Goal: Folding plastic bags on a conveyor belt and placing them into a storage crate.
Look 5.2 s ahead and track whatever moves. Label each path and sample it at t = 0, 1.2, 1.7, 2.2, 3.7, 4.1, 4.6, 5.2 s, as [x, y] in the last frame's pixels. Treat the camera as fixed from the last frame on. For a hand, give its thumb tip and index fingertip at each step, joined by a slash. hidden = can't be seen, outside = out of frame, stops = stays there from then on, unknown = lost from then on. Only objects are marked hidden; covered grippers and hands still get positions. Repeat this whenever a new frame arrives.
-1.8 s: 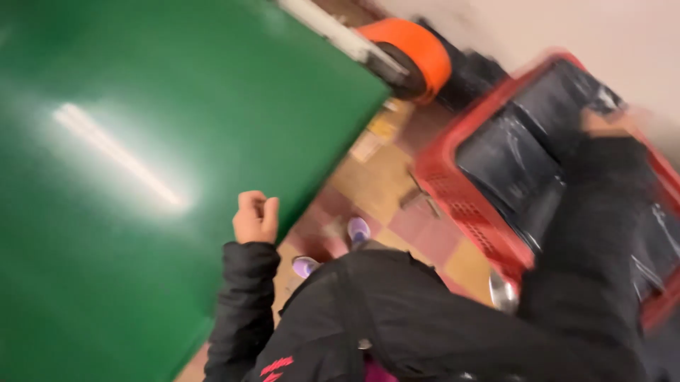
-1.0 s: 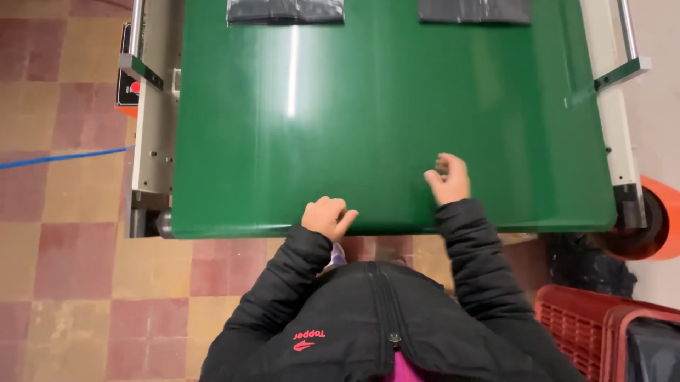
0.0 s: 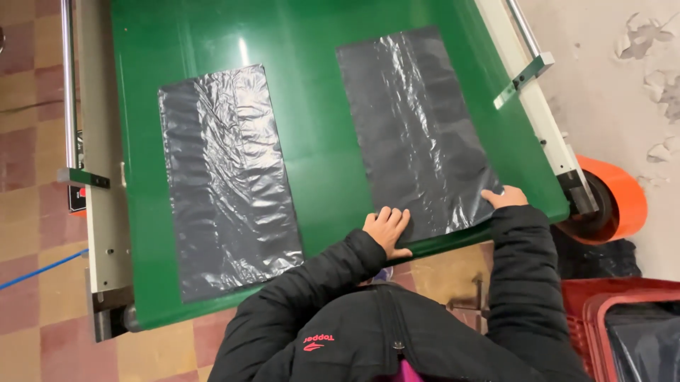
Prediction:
dark gray plastic bag: [416, 133] [421, 86] [417, 128] [423, 156] [449, 174] stops
dark gray plastic bag: [229, 183] [229, 183] [229, 183] [229, 183] [249, 201] [243, 193] [295, 189] [296, 186]
left hand: [409, 253]/[407, 210] [398, 131]/[391, 115] [327, 156]/[362, 154] [381, 205]/[384, 192] [284, 290]/[259, 264] [265, 279]/[259, 274] [228, 190]/[227, 185] [243, 157]/[229, 151]
right hand: [482, 190]/[498, 184] [428, 115]/[433, 92] [456, 170]/[452, 164] [453, 184]/[449, 178] [309, 256]/[295, 236] [291, 267]/[279, 253] [334, 160]/[330, 155] [294, 133]/[292, 118]

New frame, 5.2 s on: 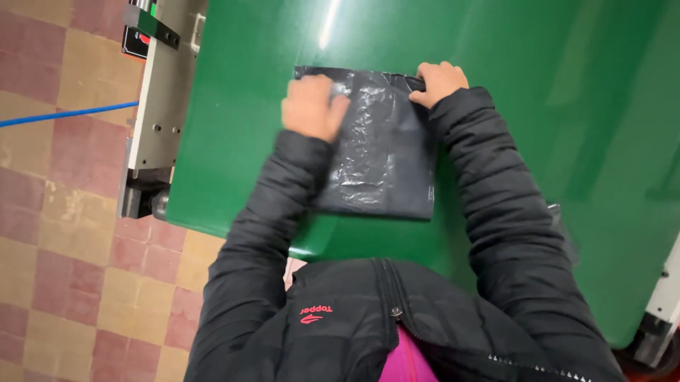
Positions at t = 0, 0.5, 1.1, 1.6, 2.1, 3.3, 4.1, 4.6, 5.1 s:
dark gray plastic bag: [561, 233] [561, 233] [561, 233] [561, 233] [561, 233] outside hidden hidden hidden
dark gray plastic bag: [372, 143] [352, 182] [369, 197] [394, 200] [479, 244] [630, 379] outside hidden hidden
left hand: [348, 105]/[335, 88] [264, 152]/[303, 149] [329, 238]/[327, 229] [371, 182]/[359, 177] [461, 231]/[461, 221] outside outside [511, 356]/[516, 342] [449, 299]/[435, 294]
right hand: [412, 94]/[422, 75] [396, 218]/[389, 215] [348, 246]/[338, 229] [395, 233]/[400, 220] [492, 264]/[521, 264] outside outside outside outside

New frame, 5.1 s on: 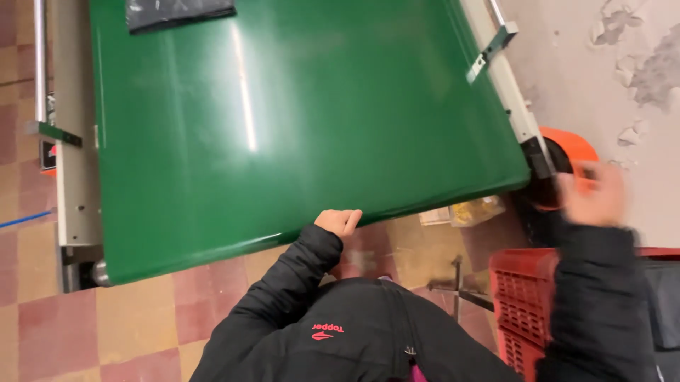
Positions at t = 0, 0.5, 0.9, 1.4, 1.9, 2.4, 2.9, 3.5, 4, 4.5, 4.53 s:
dark gray plastic bag: hidden [376, 68] [396, 122] [405, 120] [381, 129] [378, 129] [379, 131] [382, 141] [406, 145] [417, 151] [418, 151]
left hand: [360, 214]/[354, 222] [336, 233]/[324, 221] [372, 223]/[375, 187] [376, 190]/[376, 184] [337, 114]/[334, 111] [324, 83]/[315, 80] [332, 106]/[356, 109] [349, 176]/[340, 159] [390, 165]/[390, 163] [394, 129]/[381, 133] [393, 128]/[379, 132]
right hand: [568, 183]/[583, 176] [423, 158]/[439, 144] [452, 163]/[484, 156] [466, 140]/[479, 124] [444, 109]/[441, 103] [396, 75]/[401, 53] [407, 87]/[408, 80] [426, 152]/[423, 147] [398, 192]/[387, 182] [429, 164]/[427, 160] [431, 164]/[433, 160]

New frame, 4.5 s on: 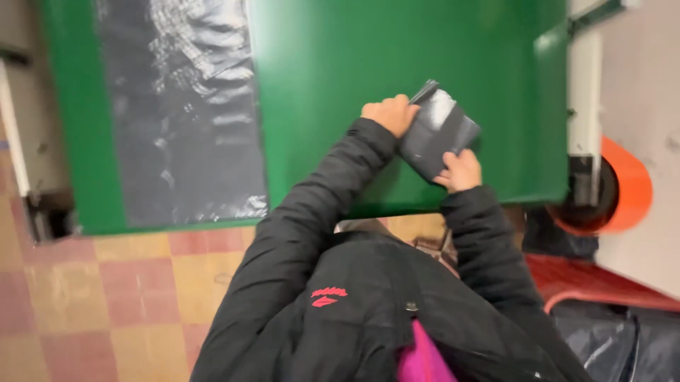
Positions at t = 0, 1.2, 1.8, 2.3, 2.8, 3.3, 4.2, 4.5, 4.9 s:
dark gray plastic bag: [439, 133] [452, 122] [452, 122] [452, 122] [452, 122] [452, 122] [452, 122] [440, 124] [424, 108]
dark gray plastic bag: [183, 106] [238, 123] [274, 104] [263, 106] [262, 138] [300, 142] [394, 142] [436, 122] [428, 113]
left hand: [416, 107]/[399, 107] [191, 235]/[187, 226] [178, 48]/[171, 48] [220, 87]/[241, 79] [194, 173]/[167, 149] [262, 184]/[258, 182] [363, 140]/[352, 132] [426, 102]/[414, 95] [437, 105]/[426, 88]
right hand: [450, 153]/[453, 146] [317, 191]/[318, 186] [276, 35]/[273, 2] [259, 56]/[251, 45] [292, 157]/[285, 154] [276, 200]/[260, 189] [406, 156]/[424, 146] [462, 137]/[493, 130] [452, 133]/[491, 118]

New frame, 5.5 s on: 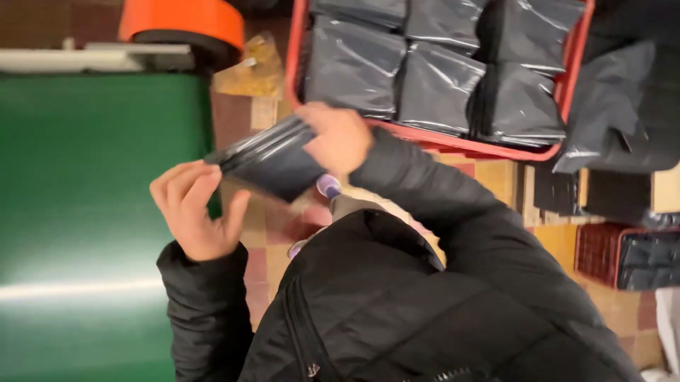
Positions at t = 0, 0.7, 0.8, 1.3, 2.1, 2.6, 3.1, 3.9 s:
dark gray plastic bag: [268, 154] [548, 31] [541, 26] hidden hidden hidden hidden hidden
dark gray plastic bag: hidden hidden hidden hidden outside [105, 210] [93, 255] [115, 219]
left hand: [238, 185]/[216, 174] [309, 136]/[297, 118] [302, 142]/[288, 130] [235, 229]/[239, 229] [198, 356]/[179, 367] [210, 282]/[162, 281] [142, 369]/[138, 359] outside
right hand: [317, 143]/[305, 126] [576, 23]/[592, 1] [567, 28]/[603, 4] [329, 88]/[328, 81] [135, 182]/[118, 168] [175, 152]/[171, 122] [175, 154]/[163, 159] [18, 193]/outside

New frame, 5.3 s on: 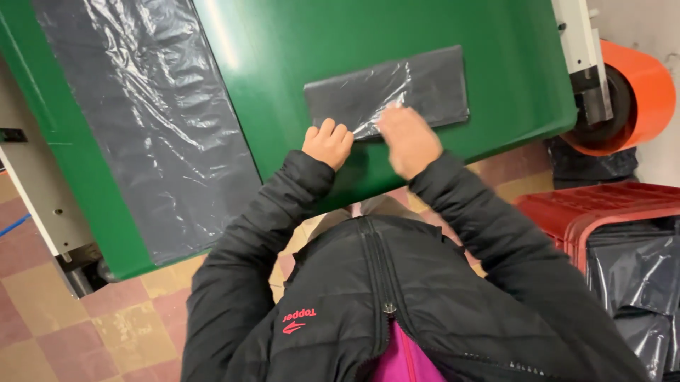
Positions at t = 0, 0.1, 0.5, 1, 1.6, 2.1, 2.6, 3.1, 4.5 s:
dark gray plastic bag: [387, 95] [393, 101] [419, 107] [414, 89] [434, 82] stops
dark gray plastic bag: [149, 117] [149, 117] [149, 117] [149, 117] [157, 160] [191, 143] [210, 95] [201, 104] [283, 122]
left hand: [347, 144]/[344, 142] [360, 149]/[358, 146] [394, 101]/[387, 105] [321, 152]/[300, 135] [222, 229]/[211, 226] [154, 210]/[153, 202] [110, 70]/[103, 75] [166, 103]/[179, 86] [245, 120]/[232, 121]
right hand: [394, 139]/[384, 121] [380, 158]/[368, 134] [435, 135]/[428, 127] [401, 133]/[407, 113] [241, 226]/[218, 208] [294, 141]/[293, 134] [200, 18]/outside [194, 43]/[184, 35] [302, 132]/[291, 126]

